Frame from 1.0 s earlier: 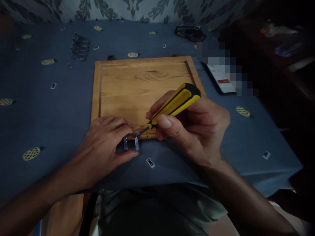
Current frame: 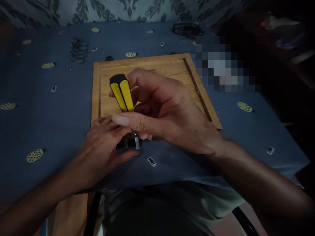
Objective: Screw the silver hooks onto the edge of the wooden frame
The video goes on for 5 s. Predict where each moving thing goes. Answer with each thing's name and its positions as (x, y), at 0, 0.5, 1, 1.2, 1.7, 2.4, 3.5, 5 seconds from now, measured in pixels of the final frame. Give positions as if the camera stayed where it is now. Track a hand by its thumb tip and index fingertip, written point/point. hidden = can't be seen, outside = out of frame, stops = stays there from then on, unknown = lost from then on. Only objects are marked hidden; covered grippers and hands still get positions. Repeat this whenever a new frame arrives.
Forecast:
yellow and black screwdriver: (126, 104) (134, 104) (145, 99) (142, 103) (145, 105) (158, 98) (145, 105) (202, 100)
right hand: (109, 116)/(123, 108) (106, 118)/(130, 100) (124, 106)/(137, 94) (134, 101)/(130, 97) (123, 94)/(138, 85) (150, 86)/(146, 85) (132, 101)/(137, 95) (195, 103)/(200, 95)

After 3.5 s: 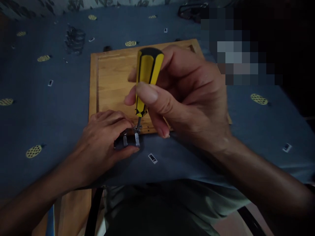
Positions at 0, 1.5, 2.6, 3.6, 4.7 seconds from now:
yellow and black screwdriver: (143, 95) (210, 90) (200, 106) stops
left hand: (137, 140)/(134, 135) (136, 142)/(135, 132) (137, 142)/(134, 134) (143, 151)/(135, 136) (140, 144)/(135, 135)
right hand: (128, 92)/(134, 82) (203, 94)/(208, 85) (137, 133)/(138, 137) (136, 119)/(124, 125) (55, 64)/(81, 70)

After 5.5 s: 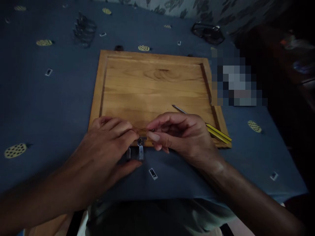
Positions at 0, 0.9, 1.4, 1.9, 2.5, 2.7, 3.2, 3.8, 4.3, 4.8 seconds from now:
right hand: (142, 137)/(145, 131) (138, 140)/(143, 140) (139, 141)/(140, 144) (141, 144)/(136, 148) (142, 143)/(135, 140) (140, 143)/(136, 141) (140, 143)/(144, 144) (142, 142)/(140, 142) (142, 143)/(139, 139) (140, 141)/(139, 142)

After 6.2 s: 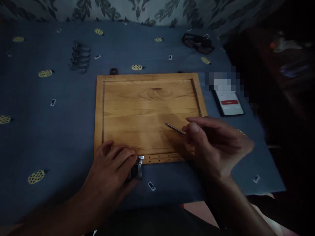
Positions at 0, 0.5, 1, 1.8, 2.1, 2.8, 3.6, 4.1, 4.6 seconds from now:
yellow and black screwdriver: (186, 134) (186, 134) (186, 134) (186, 134) (186, 134) (186, 134) (194, 138) (204, 142) (188, 172)
left hand: (131, 169)/(139, 159) (136, 167)/(136, 159) (133, 167)/(133, 159) (141, 174)/(136, 159) (140, 172)/(135, 159) (141, 169)/(135, 159) (137, 170)/(136, 161) stops
right hand: (185, 124)/(186, 119) (143, 181)/(141, 178) (138, 175)/(138, 176) (138, 176)/(138, 181) (138, 176)/(138, 181) (137, 175)/(137, 181) (201, 149)/(200, 140) (208, 148)/(217, 136) (201, 194)/(199, 158)

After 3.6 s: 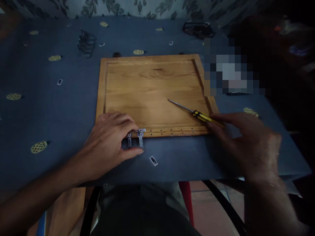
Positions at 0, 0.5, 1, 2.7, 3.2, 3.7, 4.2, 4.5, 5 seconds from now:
yellow and black screwdriver: (200, 115) (209, 103) (187, 107) (167, 107) (160, 115) (153, 114) hidden hidden (147, 115)
right hand: (207, 122)/(206, 117) (214, 99)/(223, 94) (203, 85)/(202, 83) (157, 111)/(161, 89) (152, 106)/(155, 98) (145, 108)/(151, 103) unknown

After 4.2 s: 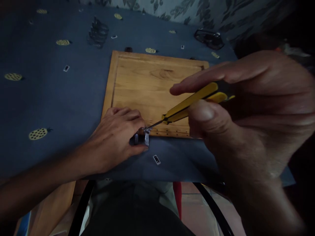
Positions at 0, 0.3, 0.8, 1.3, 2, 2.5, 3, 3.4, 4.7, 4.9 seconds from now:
yellow and black screwdriver: hidden hidden (184, 108) (181, 121) (181, 123) (210, 117) (201, 115) (191, 113) (201, 120) (197, 121)

